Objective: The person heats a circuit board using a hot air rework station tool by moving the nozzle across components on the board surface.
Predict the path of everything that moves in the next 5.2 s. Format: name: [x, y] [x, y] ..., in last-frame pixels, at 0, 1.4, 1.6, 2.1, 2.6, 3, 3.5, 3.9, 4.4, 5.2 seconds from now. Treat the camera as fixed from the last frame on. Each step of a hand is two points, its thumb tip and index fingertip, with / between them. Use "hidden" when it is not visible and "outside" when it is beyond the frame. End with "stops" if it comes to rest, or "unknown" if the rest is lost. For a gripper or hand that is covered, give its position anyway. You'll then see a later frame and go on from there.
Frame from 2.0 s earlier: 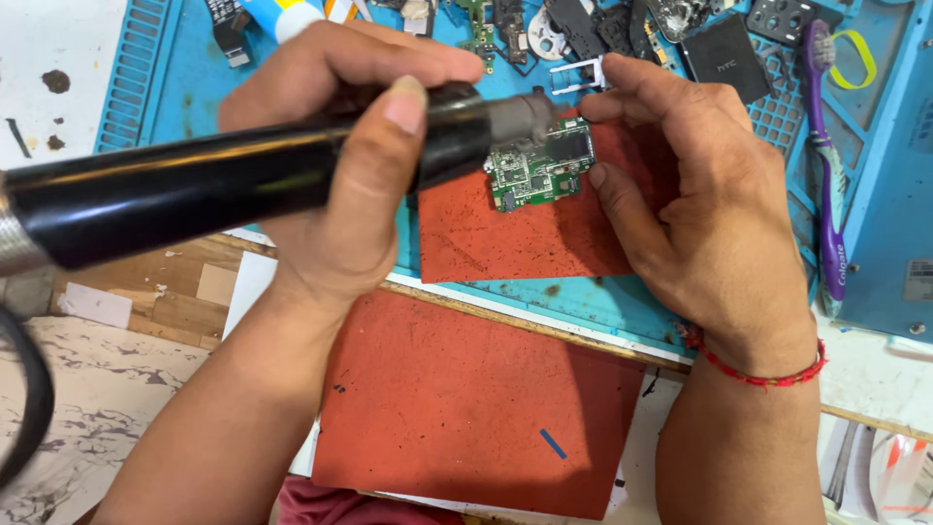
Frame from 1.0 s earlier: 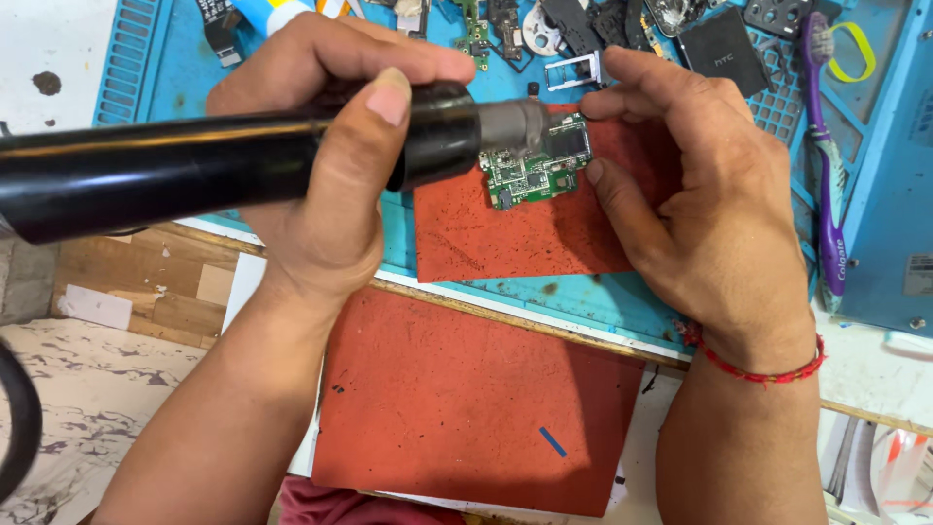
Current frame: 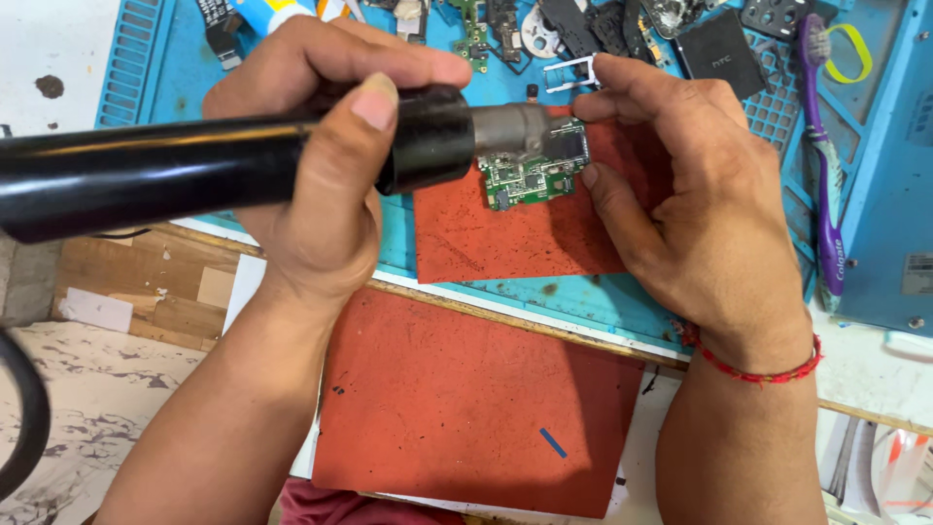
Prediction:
black hot air gun handpiece: [255, 162] [271, 150] [275, 151] [241, 146] [223, 151] [252, 151] [265, 158] [229, 139] [230, 150] [253, 175]
left hand: [388, 107]/[419, 111] [400, 91]/[441, 105] [404, 95]/[439, 109] [387, 91]/[434, 99] [382, 76]/[423, 96] [382, 104]/[436, 116] [401, 107]/[441, 113] [371, 77]/[426, 87] [388, 97]/[436, 105] [410, 117]/[443, 119]

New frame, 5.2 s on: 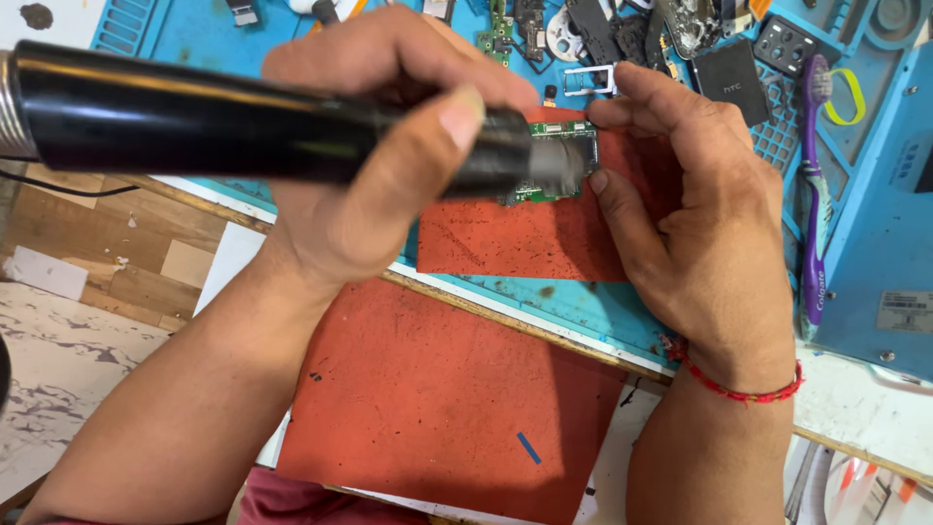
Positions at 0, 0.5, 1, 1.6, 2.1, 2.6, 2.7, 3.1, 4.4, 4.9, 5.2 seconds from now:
black hot air gun handpiece: [277, 134] [278, 122] [275, 121] [261, 101] [257, 93] [262, 94] [284, 124] [266, 104] [293, 126] [277, 114] [284, 113]
left hand: [453, 93]/[477, 104] [438, 84]/[477, 93] [444, 82]/[475, 101] [436, 74]/[469, 85] [439, 65]/[472, 88] [437, 69]/[464, 88] [455, 92]/[474, 110] [437, 65]/[464, 83] [449, 83]/[475, 94] [434, 66]/[469, 78] [436, 81]/[475, 86]

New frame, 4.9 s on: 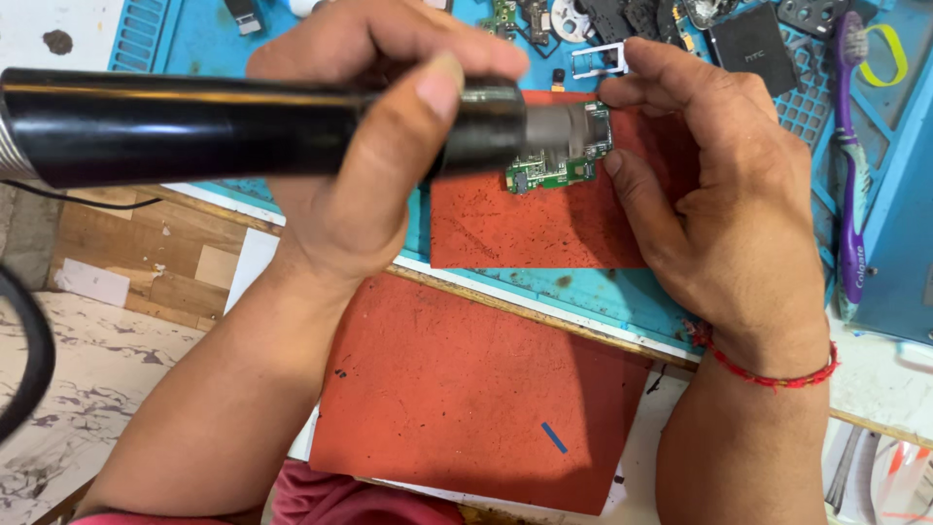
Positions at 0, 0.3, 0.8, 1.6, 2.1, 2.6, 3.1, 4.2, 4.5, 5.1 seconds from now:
black hot air gun handpiece: [270, 127] [276, 125] [279, 134] [262, 119] [274, 114] [262, 114] [276, 130] [250, 111] [263, 133] [260, 120]
left hand: [421, 65]/[461, 73] [425, 80]/[468, 81] [436, 89]/[477, 89] [423, 74]/[466, 80] [425, 65]/[463, 81] [416, 71]/[462, 86] [441, 83]/[476, 86] [399, 57]/[449, 72] [426, 88]/[463, 93] [424, 67]/[464, 66]
right hand: [627, 160]/[638, 63] [627, 160]/[640, 63] [622, 162]/[638, 64] [622, 161]/[638, 62] [626, 158]/[640, 63] [623, 160]/[639, 60] [626, 159]/[641, 61] [631, 160]/[660, 59] stops

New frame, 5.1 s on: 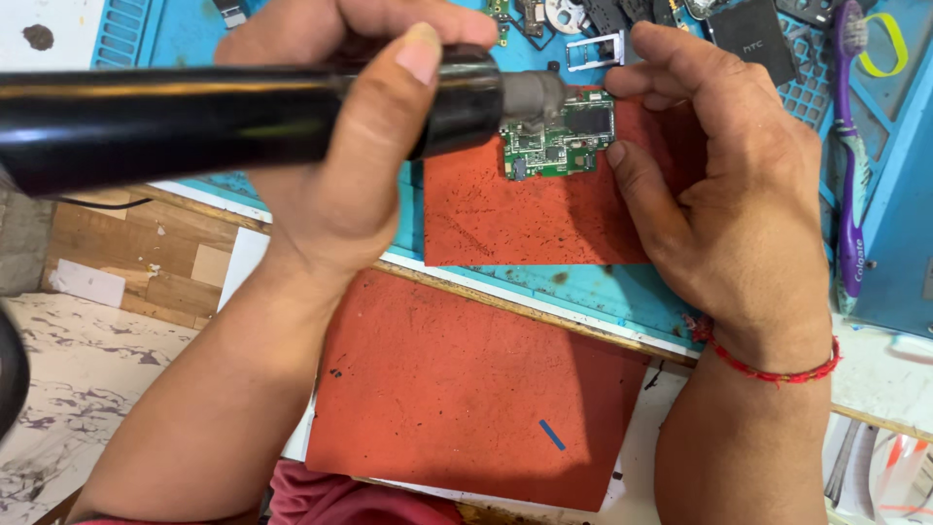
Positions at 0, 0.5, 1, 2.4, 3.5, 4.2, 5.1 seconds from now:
black hot air gun handpiece: [248, 117] [258, 129] [257, 124] [242, 102] [271, 144] [253, 117] [254, 131]
left hand: [416, 61]/[458, 60] [421, 82]/[459, 89] [426, 92]/[459, 104] [403, 34]/[432, 46] [444, 76]/[456, 83] [434, 76]/[454, 92] [425, 82]/[447, 96]
right hand: [630, 151]/[654, 51] [630, 159]/[651, 59] [632, 150]/[650, 52] [624, 158]/[648, 48] [618, 151]/[637, 36] stops

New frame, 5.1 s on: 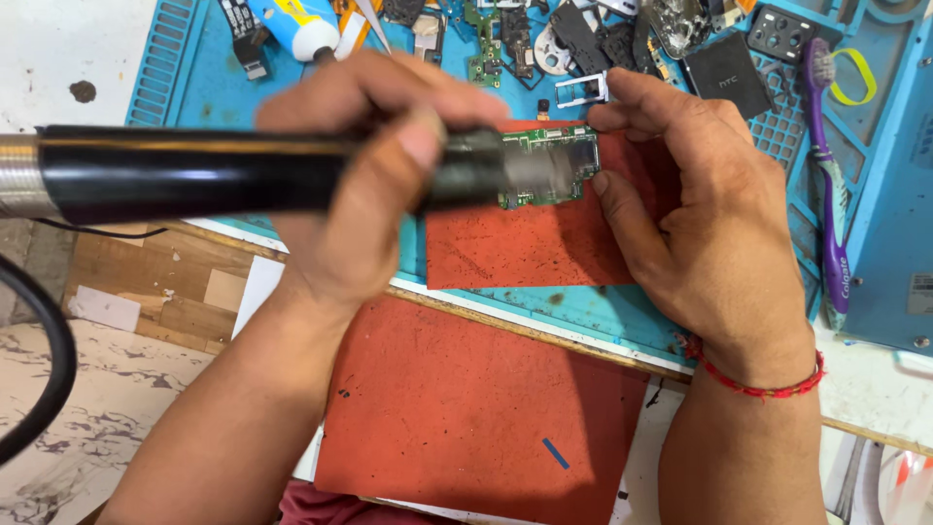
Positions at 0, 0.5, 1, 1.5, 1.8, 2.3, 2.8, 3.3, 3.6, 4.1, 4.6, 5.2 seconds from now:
black hot air gun handpiece: [274, 171] [282, 169] [278, 175] [275, 168] [267, 159] [266, 158] [286, 176] [296, 185] [270, 179] [270, 180] [280, 178] [266, 165]
left hand: [424, 125]/[446, 134] [432, 115]/[453, 132] [423, 118]/[444, 125] [425, 104]/[445, 110] [415, 109]/[438, 103] [420, 119]/[445, 116] [439, 132]/[460, 125] [443, 127]/[462, 113] [413, 119]/[435, 120] [419, 129]/[445, 126] [419, 130]/[446, 135] [422, 117]/[443, 122]
right hand: [608, 176]/[620, 73] [611, 172]/[622, 71] [607, 175]/[624, 72] [611, 182]/[624, 74] [611, 178]/[622, 76] [607, 183]/[626, 75] [608, 184]/[619, 78] [602, 184]/[620, 73] [599, 194]/[618, 80] [602, 200]/[607, 86] [611, 182]/[617, 75] [606, 183]/[611, 78]

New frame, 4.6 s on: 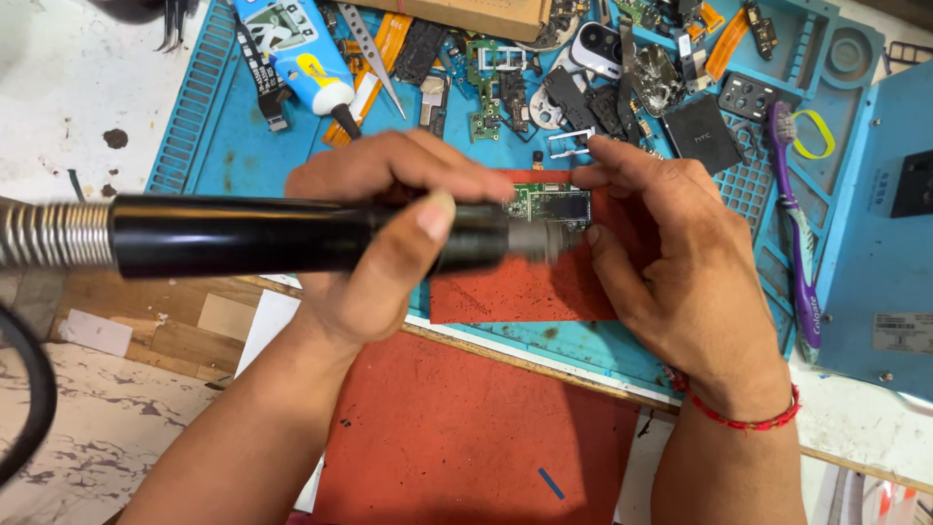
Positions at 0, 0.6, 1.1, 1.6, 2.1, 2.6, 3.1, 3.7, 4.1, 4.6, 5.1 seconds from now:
black hot air gun handpiece: [309, 236] [298, 225] [297, 232] [300, 227] [311, 223] [290, 226] [302, 231] [294, 219] [316, 238] [314, 234] [306, 230]
left hand: [434, 198]/[455, 195] [437, 187]/[452, 184] [428, 186]/[445, 184] [429, 177]/[449, 173] [441, 185]/[455, 177] [418, 177]/[440, 173] [430, 192]/[451, 189] [425, 175]/[442, 175] [418, 185]/[434, 174] [435, 195]/[454, 189] [424, 178]/[445, 176]
right hand: [600, 231]/[604, 141] [596, 232]/[599, 143] [597, 228]/[608, 141] [594, 227]/[604, 138] [595, 229]/[609, 140] [596, 233]/[606, 139] [583, 247]/[595, 144] [583, 252]/[594, 145] [583, 246]/[600, 138] [602, 230]/[611, 133] [597, 230]/[607, 143]

